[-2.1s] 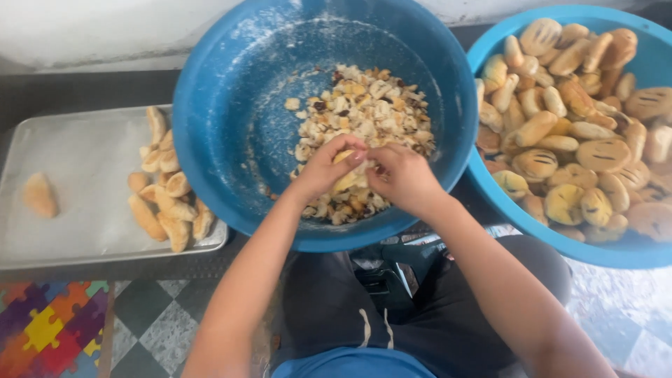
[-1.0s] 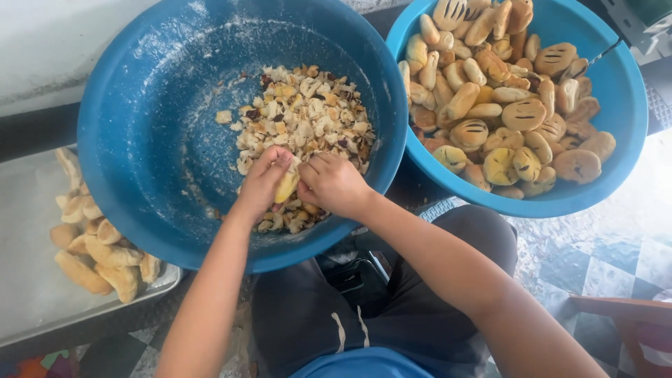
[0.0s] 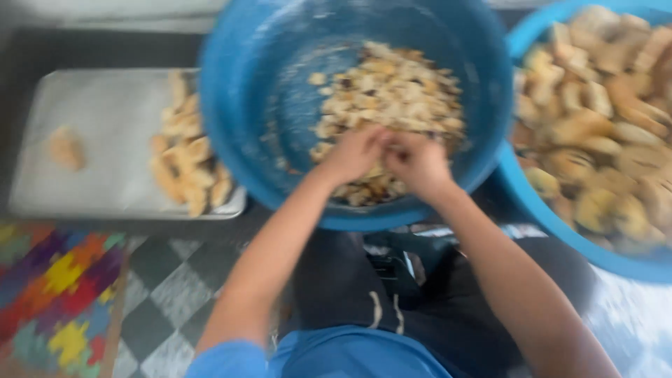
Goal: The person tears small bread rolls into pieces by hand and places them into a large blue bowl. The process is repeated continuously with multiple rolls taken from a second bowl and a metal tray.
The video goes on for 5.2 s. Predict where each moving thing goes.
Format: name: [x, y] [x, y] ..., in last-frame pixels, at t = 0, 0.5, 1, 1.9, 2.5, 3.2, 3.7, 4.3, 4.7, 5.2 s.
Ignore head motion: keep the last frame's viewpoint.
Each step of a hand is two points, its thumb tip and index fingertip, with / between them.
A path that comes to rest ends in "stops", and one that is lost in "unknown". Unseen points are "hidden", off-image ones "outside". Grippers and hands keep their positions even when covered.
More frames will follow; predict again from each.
yellowish bread roll: [382, 153] [382, 146] [383, 153] [376, 145] [373, 148] [381, 143] [371, 134] [386, 149] [389, 138] [383, 133]
left hand: [388, 134]/[392, 131] [386, 123]/[386, 119] [387, 128]/[395, 149] [374, 103]/[389, 118] [389, 125]/[392, 127] [397, 149]/[394, 138] [387, 132]/[386, 126] [395, 122]/[392, 128] [390, 118]/[389, 121] [400, 134]/[398, 120]
right hand: [389, 153]/[387, 139] [384, 152]/[394, 127] [397, 153]/[394, 157] [391, 156]/[396, 145] [418, 127]/[410, 114] [405, 133]/[400, 135] [412, 131]/[402, 119] [396, 147]/[395, 141] [403, 134]/[400, 129] [408, 128]/[407, 120]

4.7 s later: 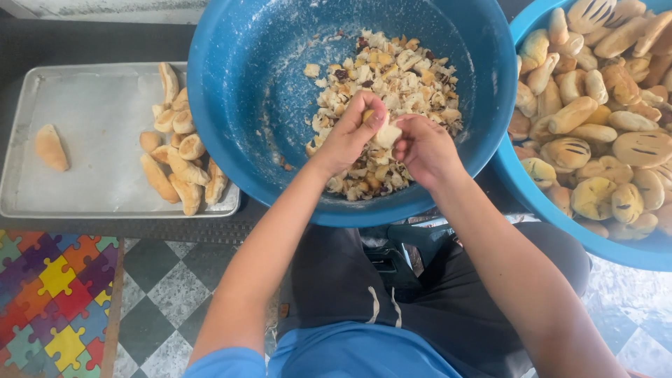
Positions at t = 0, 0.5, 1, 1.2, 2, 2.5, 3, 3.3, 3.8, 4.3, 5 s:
yellowish bread roll: [384, 131] [378, 126] [377, 142] [365, 129] [373, 135] [358, 119] [383, 121] [377, 112] [391, 122] [395, 130] [384, 123]
left hand: [385, 111]/[384, 113] [395, 126]/[393, 112] [394, 137]/[394, 134] [385, 129]/[380, 123] [374, 98]/[379, 122] [347, 87]/[363, 105] [393, 127]/[392, 102] [394, 130]/[384, 96] [394, 136]/[394, 106] [389, 138]/[404, 117] [386, 134]/[394, 108]
right hand: [398, 126]/[395, 121] [403, 119]/[402, 112] [408, 118]/[400, 119] [411, 119]/[403, 101] [379, 144]/[375, 139] [391, 135]/[383, 119] [400, 129]/[399, 124] [425, 110]/[420, 108] [401, 130]/[400, 122] [408, 136]/[410, 141] [404, 138]/[399, 120]

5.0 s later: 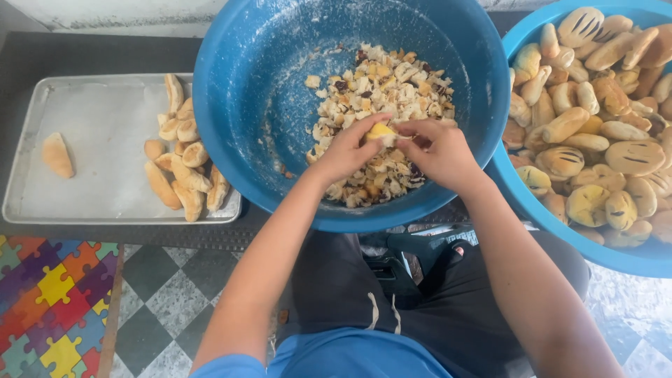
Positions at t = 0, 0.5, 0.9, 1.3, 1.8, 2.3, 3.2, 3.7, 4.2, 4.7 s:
left hand: [383, 144]/[390, 120] [387, 154]/[397, 135] [380, 144]/[393, 121] [387, 148]/[391, 131] [380, 140]/[392, 119] [386, 138]/[387, 122] [383, 129]/[379, 133] [376, 134]/[383, 111] [381, 140]/[376, 141] [384, 143]/[386, 129]
right hand: [400, 148]/[395, 131] [394, 152]/[387, 143] [420, 132]/[407, 122] [393, 148]/[390, 135] [417, 126]/[403, 116] [389, 145]/[389, 129] [383, 147]/[380, 139] [392, 144]/[393, 124] [388, 150]/[385, 139] [386, 143]/[388, 131]

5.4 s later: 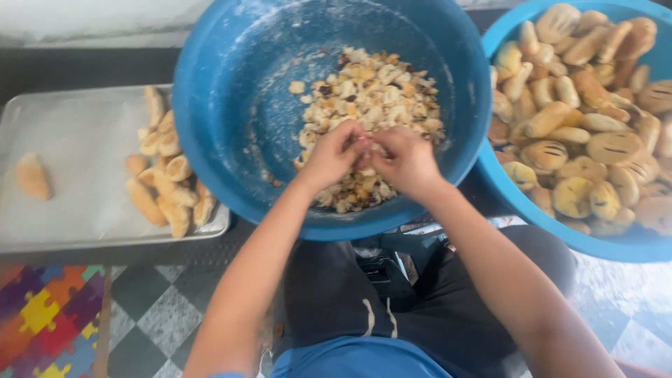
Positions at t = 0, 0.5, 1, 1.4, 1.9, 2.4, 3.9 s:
oblong golden bread roll: [547, 121] [547, 121] [543, 106] [423, 95] [363, 159] [369, 147] [364, 149]
left hand: [369, 142]/[370, 140] [347, 156]/[355, 144] [352, 154]/[350, 136] [387, 149]/[362, 94] [360, 175]/[361, 157] [379, 154]/[372, 143] [383, 162]/[379, 145]
right hand: [369, 155]/[370, 143] [410, 127]/[406, 117] [528, 108]/[558, 95] [423, 102]/[432, 75] [363, 165]/[370, 155] [385, 136]/[372, 133] [381, 145]/[375, 141]

